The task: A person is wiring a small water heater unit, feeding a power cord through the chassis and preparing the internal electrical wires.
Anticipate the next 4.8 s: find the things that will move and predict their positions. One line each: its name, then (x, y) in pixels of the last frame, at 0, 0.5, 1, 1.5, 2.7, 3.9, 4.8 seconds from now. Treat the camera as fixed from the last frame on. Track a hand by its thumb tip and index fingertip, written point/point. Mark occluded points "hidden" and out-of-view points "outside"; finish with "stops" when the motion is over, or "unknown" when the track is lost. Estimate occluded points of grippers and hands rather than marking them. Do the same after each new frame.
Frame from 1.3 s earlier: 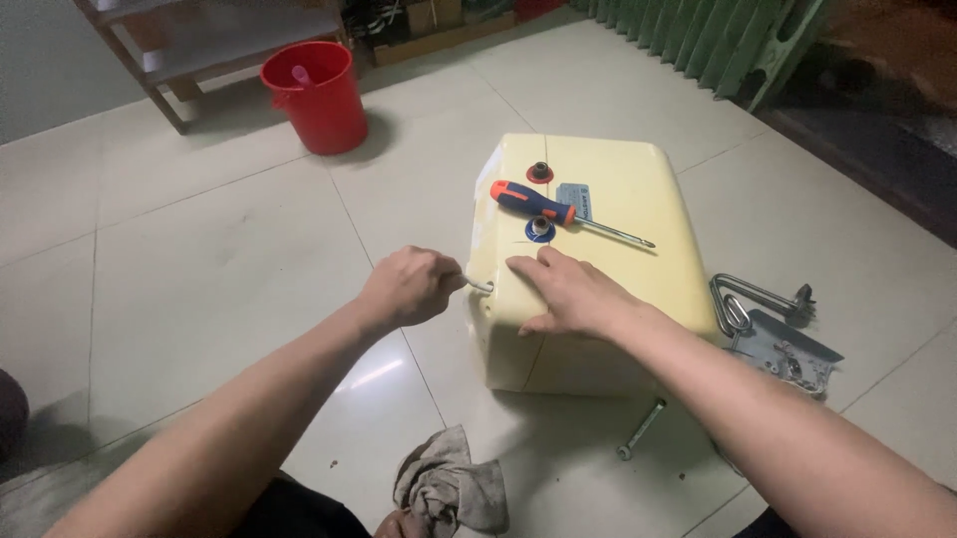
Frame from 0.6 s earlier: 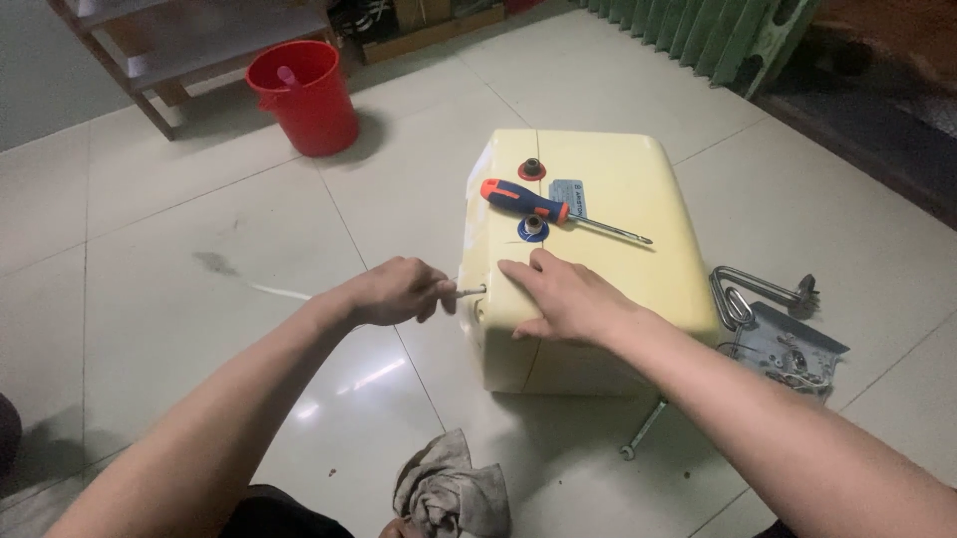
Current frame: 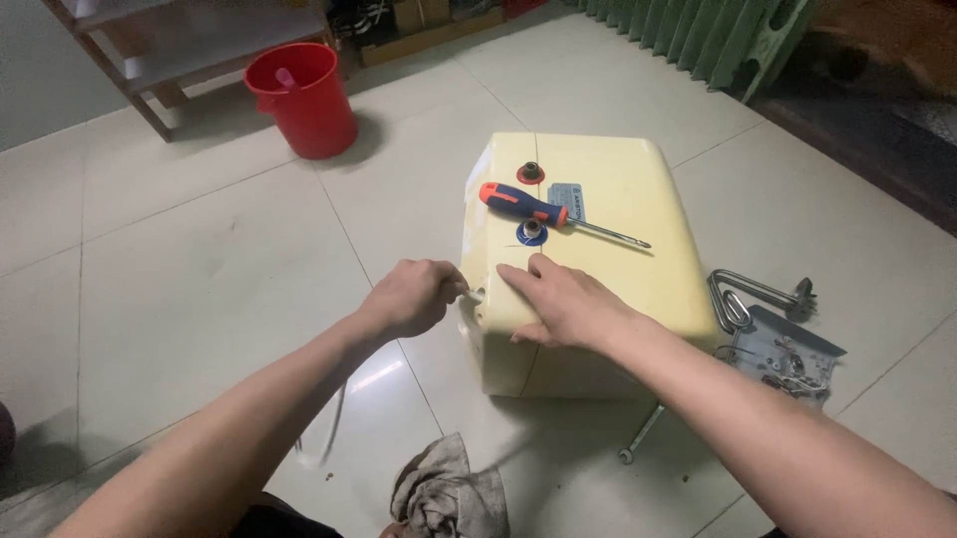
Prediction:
gray power cord with colored wires: (464, 293) (448, 298) (438, 301) (443, 298) (476, 214) (517, 263) (538, 256)
left hand: (454, 288)/(459, 291) (468, 303)/(472, 297) (469, 304)/(475, 299) (470, 301)/(474, 294) (464, 179)/(483, 173) (506, 259)/(507, 262) (526, 257)/(540, 252)
right hand: (520, 336)/(504, 267) (521, 338)/(501, 268) (515, 338)/(497, 268) (513, 332)/(494, 274) (535, 203)/(511, 170) (565, 282)/(548, 290) (582, 274)/(577, 267)

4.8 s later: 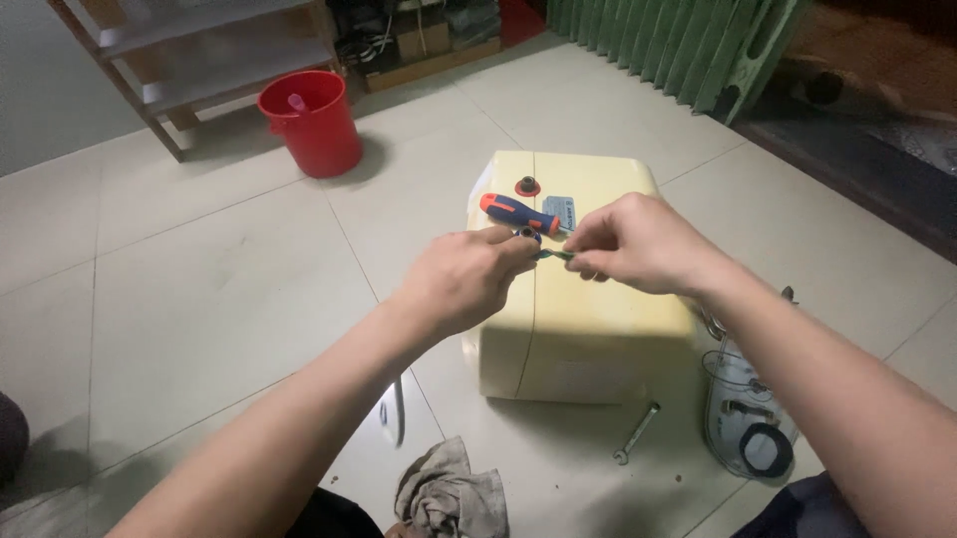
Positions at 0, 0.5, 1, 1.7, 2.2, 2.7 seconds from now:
left hand: (525, 254)/(538, 250) (519, 260)/(524, 276) (528, 270)/(534, 283) (528, 261)/(529, 280) (533, 249)/(537, 284) (523, 240)/(515, 284)
right hand: (577, 270)/(572, 265) (566, 226)/(575, 246) (566, 263)/(562, 266) (580, 265)/(569, 255) (565, 215)/(569, 227) (568, 232)/(561, 223)

